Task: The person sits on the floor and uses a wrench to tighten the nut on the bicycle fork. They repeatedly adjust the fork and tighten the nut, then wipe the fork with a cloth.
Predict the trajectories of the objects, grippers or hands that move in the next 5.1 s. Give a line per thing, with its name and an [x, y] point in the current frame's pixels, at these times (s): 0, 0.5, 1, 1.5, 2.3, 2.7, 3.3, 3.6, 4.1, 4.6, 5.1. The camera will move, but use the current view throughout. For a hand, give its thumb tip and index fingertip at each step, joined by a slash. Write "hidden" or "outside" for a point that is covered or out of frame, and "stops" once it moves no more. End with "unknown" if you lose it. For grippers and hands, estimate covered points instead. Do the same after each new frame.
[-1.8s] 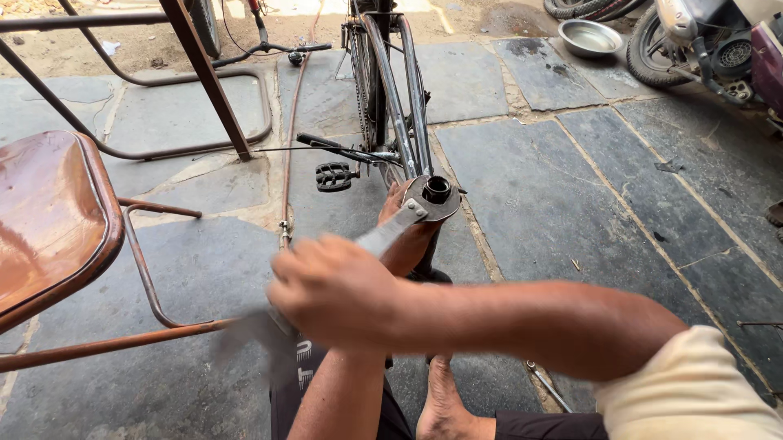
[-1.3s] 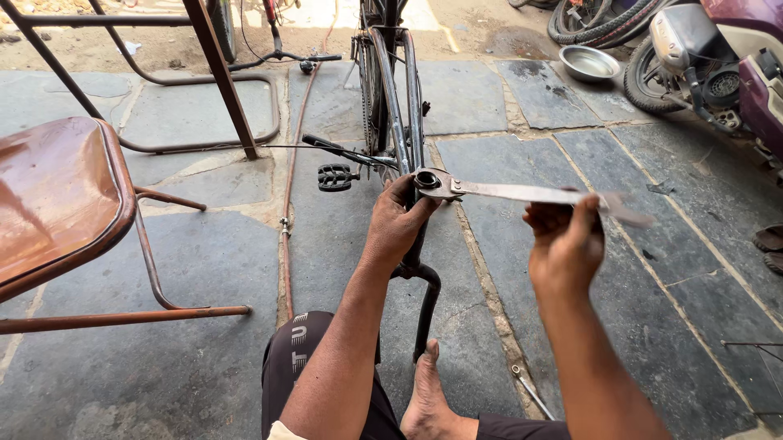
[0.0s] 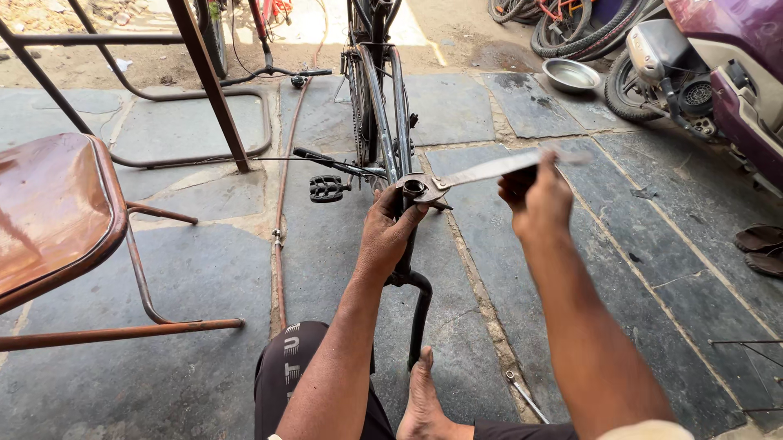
large flat steel wrench: [489, 170] [257, 146] [478, 277] [490, 331] [489, 347] [495, 367] stops
black bicycle fork: [400, 276] [404, 273] [401, 278] [414, 285] stops
black bicycle frame: [387, 112] [385, 101] [388, 116] [401, 124] stops
left hand: [427, 206]/[423, 191] [428, 212]/[420, 193] [425, 213]/[417, 183] [426, 204]/[427, 192] [426, 208]/[423, 195] [448, 208]/[411, 196] [440, 213]/[411, 201] [436, 210]/[405, 211] [443, 207]/[410, 204] stops
right hand: [552, 157]/[527, 162] [267, 188]/[288, 166] [482, 307]/[471, 303] [483, 346]/[481, 327] [495, 395]/[482, 375] [459, 420]/[447, 394] [458, 419]/[454, 402] stops

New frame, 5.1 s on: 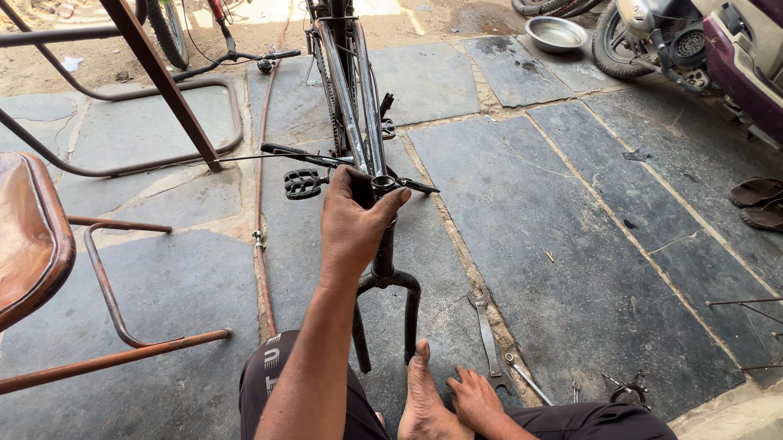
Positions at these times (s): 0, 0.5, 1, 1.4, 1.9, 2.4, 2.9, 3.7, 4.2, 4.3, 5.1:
headset lock nut: [383, 183] [444, 215] [488, 310] [505, 341] hidden hidden hidden hidden hidden hidden hidden
metal headset washer ring: hidden hidden hidden [376, 218] [379, 211] [379, 215] [380, 212] [531, 251] hidden hidden hidden
maroon cloth rag: hidden hidden hidden hidden hidden hidden hidden outside outside outside [534, 321]
black bicycle fork: [384, 277] [384, 277] [384, 277] [384, 280] [385, 276] [391, 278] [392, 280] [397, 249] [405, 253] stops
black bicycle frame: [356, 103] [356, 103] [356, 103] [347, 115] [349, 109] [350, 115] [353, 117] [380, 138] [391, 148] [393, 149] [410, 163]
left hand: [407, 191]/[374, 188] [464, 235]/[441, 210] [416, 212]/[397, 197] [403, 226]/[357, 194] [409, 232]/[349, 176] [412, 235]/[352, 179] [414, 236]/[353, 184] [399, 203]/[379, 180] [446, 244]/[431, 203] [470, 287]/[461, 243] [529, 329]/[551, 330]
right hand: [456, 395]/[451, 381] [448, 354]/[454, 353] [477, 310]/[480, 318] [496, 340]/[502, 331] [387, 226]/[373, 184] [393, 218]/[360, 191] [399, 217]/[370, 197] [536, 268]/[531, 252] [548, 319]/[560, 311] [644, 338]/[653, 339] [559, 350]/[581, 325]

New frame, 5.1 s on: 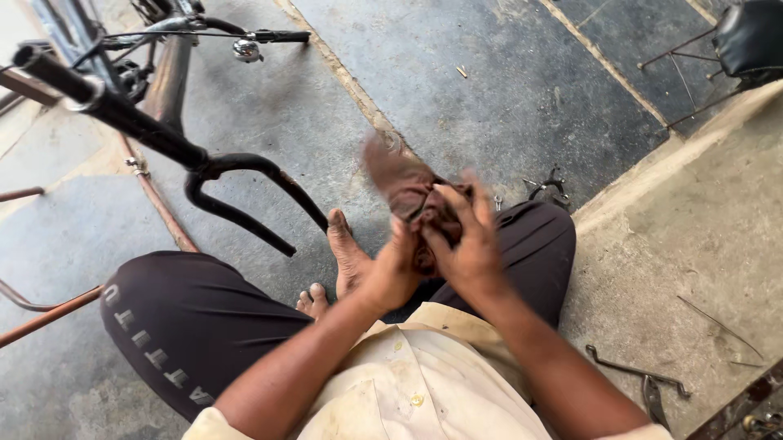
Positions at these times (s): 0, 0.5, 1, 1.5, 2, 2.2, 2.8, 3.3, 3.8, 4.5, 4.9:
maroon cloth rag: [416, 196] [484, 149] [411, 190] [384, 195] [475, 177] [418, 222] [378, 227] [383, 248] [389, 247] [453, 203] [451, 225]
black bicycle fork: [208, 169] [208, 169] [208, 169] [208, 169] [208, 169] [208, 169] [208, 169] [208, 169] [208, 169] [208, 169] [211, 201]
left hand: [393, 216]/[438, 199] [329, 221]/[400, 180] [347, 233]/[386, 180] [364, 218]/[424, 207] [337, 211]/[423, 209] [393, 232]/[433, 227] [381, 224]/[444, 217] [412, 253]/[438, 226] [350, 230]/[393, 227] [193, 232]/[186, 223] [237, 217]/[216, 189]
right hand: [434, 227]/[454, 192] [502, 139]/[503, 141] [426, 187]/[423, 179] [397, 214]/[405, 198] [453, 191]/[452, 166] [407, 202]/[406, 190] [360, 223]/[362, 205] [364, 239]/[369, 209] [347, 253]/[344, 218] [463, 221]/[450, 160] [244, 196]/[191, 166]

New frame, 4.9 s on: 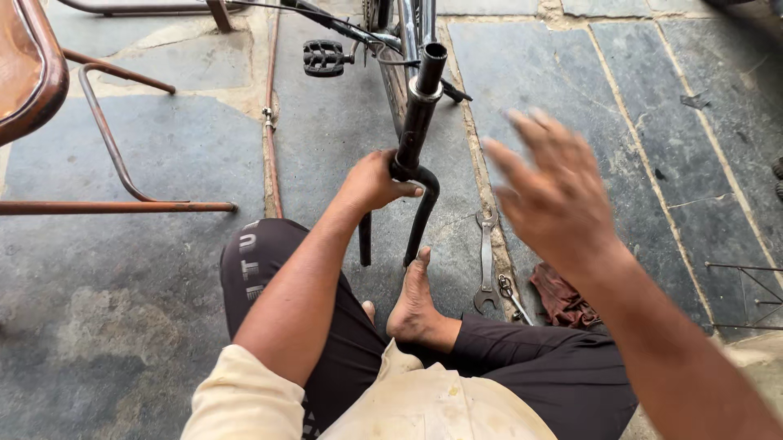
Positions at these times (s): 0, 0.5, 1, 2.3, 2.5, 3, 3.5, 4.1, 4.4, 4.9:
black bicycle fork: [405, 172] [414, 171] [415, 160] [375, 179] [374, 189] stops
black bicycle frame: [410, 31] [419, 3] outside [432, 35] [429, 34] [432, 44] [435, 44] [420, 54] stops
left hand: [422, 195]/[409, 165] [424, 193]/[415, 170] [422, 184]/[414, 162] [441, 129]/[396, 87] stops
right hand: [501, 189]/[494, 150] [440, 118]/[444, 68] [425, 114]/[428, 63] [431, 110]/[438, 66] [438, 99]/[420, 70] [418, 109]/[405, 59] [434, 97]/[443, 61] [438, 96]/[442, 56] [434, 112]/[417, 61] [436, 98]/[447, 62]

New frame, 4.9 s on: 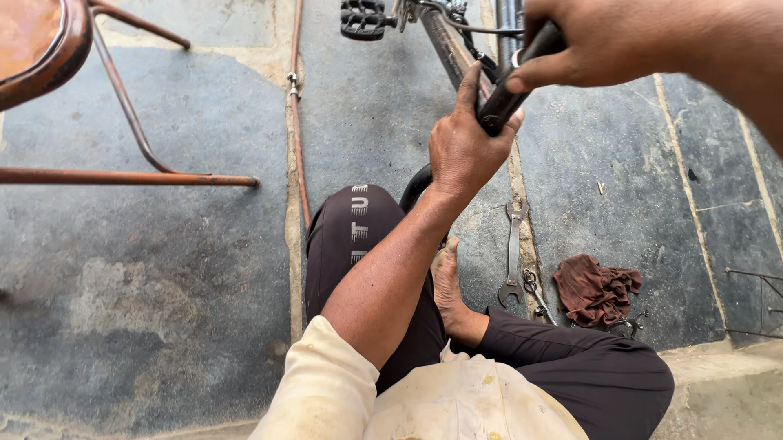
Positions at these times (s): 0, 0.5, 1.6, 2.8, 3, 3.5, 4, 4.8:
black bicycle fork: [418, 182] [417, 181] [418, 183] [489, 157] [490, 156] [488, 155] [486, 164] [488, 156]
black bicycle frame: [477, 31] [472, 34] [465, 43] [500, 71] [499, 71] [500, 64] [477, 10] outside
left hand: [516, 116]/[467, 65] [517, 114]/[468, 64] [524, 119]/[472, 67] [476, 86]/[493, 66] [479, 85]/[494, 66] [478, 83]/[492, 65] [470, 80]/[497, 89] [482, 71]/[497, 60]
right hand: [529, 84]/[544, 44] [525, 87]/[533, 53] [522, 94]/[523, 63] [452, 232]/[431, 231] [457, 231]/[435, 229] [468, 233]/[444, 229] [527, 165]/[505, 116] [541, 73]/[546, 32]

